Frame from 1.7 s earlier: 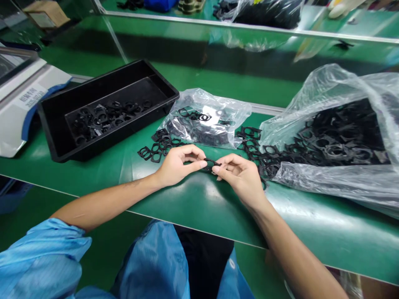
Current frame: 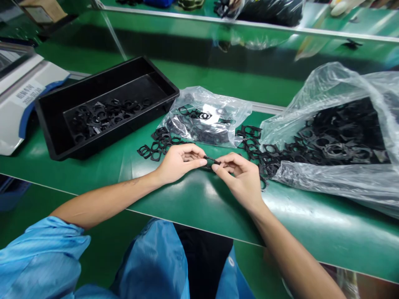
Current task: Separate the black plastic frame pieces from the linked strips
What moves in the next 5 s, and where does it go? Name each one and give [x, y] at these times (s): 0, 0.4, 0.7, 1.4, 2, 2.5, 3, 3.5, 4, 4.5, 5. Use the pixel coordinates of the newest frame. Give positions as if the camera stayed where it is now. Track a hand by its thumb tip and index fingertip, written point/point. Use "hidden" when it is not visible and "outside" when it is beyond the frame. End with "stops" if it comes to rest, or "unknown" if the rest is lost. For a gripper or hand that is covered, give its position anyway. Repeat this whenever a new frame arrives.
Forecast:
right hand: [210, 163]/[215, 164] [210, 164]/[212, 165] [212, 163]/[214, 166] [213, 161]/[217, 165] [211, 161]/[216, 166] [213, 166]/[212, 170] [219, 161]/[216, 163] [235, 160]/[231, 162] [245, 153]/[238, 155] [217, 164]/[213, 165] [213, 163]/[216, 165]

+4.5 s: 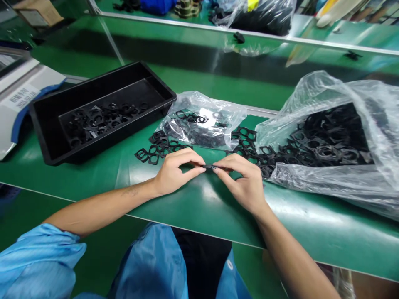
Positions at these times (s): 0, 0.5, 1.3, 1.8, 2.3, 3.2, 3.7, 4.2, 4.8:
left hand: [206, 168]/[204, 166] [208, 167]/[201, 165] [206, 159]/[202, 162] [209, 162]/[199, 170] [210, 165]/[201, 169] [207, 170]/[201, 169] stops
right hand: [214, 166]/[210, 167] [210, 166]/[214, 168] [212, 164]/[217, 167] stops

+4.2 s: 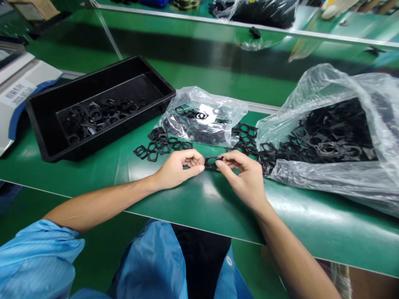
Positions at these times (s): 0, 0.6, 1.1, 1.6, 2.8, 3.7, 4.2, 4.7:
left hand: [207, 167]/[201, 167] [205, 169]/[202, 169] [206, 170]/[202, 171] [203, 166]/[198, 168] [207, 159]/[202, 166] [207, 160]/[205, 164] stops
right hand: [215, 160]/[216, 162] [216, 161]/[216, 163] [216, 161]/[215, 163] [212, 163]/[216, 162] [209, 163]/[214, 164] [206, 165]/[208, 168] stops

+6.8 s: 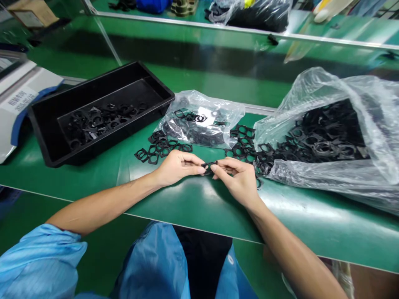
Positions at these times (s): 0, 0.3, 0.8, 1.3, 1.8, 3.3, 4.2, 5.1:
left hand: [208, 172]/[205, 166] [208, 170]/[205, 166] [207, 170]/[212, 163] [207, 167]/[203, 160] [206, 168]/[203, 162] [207, 175]/[204, 166] [208, 166]/[205, 162] [208, 166]/[201, 159]
right hand: [209, 163]/[215, 172] [209, 164]/[216, 173] [207, 166]/[208, 171] [209, 164]/[211, 172] [208, 165]/[207, 169] [207, 165]/[209, 172] [212, 164]/[212, 162] [212, 174]/[211, 164]

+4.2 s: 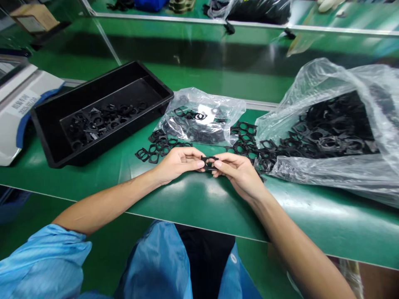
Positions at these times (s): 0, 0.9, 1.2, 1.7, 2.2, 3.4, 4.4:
black plastic frame piece: [209, 163] [208, 164] [208, 163] [208, 162] [208, 164] [180, 141] [192, 144]
left hand: [208, 164]/[205, 160] [208, 164]/[201, 158] [208, 162]/[199, 159] [206, 162]/[199, 159] [202, 163]/[200, 161] [174, 138]/[179, 135] [189, 144]/[187, 144]
right hand: [212, 162]/[212, 160] [211, 172]/[211, 162] [211, 166]/[210, 162] [214, 163]/[212, 165] [216, 163]/[211, 163] [207, 164]/[204, 161] [211, 164]/[205, 163]

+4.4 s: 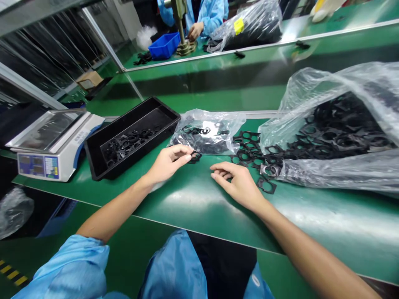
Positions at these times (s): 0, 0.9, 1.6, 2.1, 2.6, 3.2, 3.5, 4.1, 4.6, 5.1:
black plastic frame piece: [195, 155] [205, 167] [204, 165] [204, 168] [204, 169] [206, 169] [208, 171] stops
black plastic frame piece: hidden [225, 173] [219, 171] [214, 173] [214, 168] [210, 168] [211, 170] stops
left hand: [192, 155]/[191, 155] [207, 162]/[209, 164] [205, 162]/[204, 161] [208, 166]/[206, 164] [206, 167]/[206, 166] [207, 171]/[209, 163] [207, 172]/[211, 164] [208, 174]/[212, 165] stops
right hand: [214, 172]/[209, 172] [227, 171]/[223, 169] [221, 168]/[218, 166] [220, 171]/[212, 170] [214, 168]/[218, 170] [210, 168]/[214, 172] [209, 168]/[214, 170] [207, 172]/[213, 176] stops

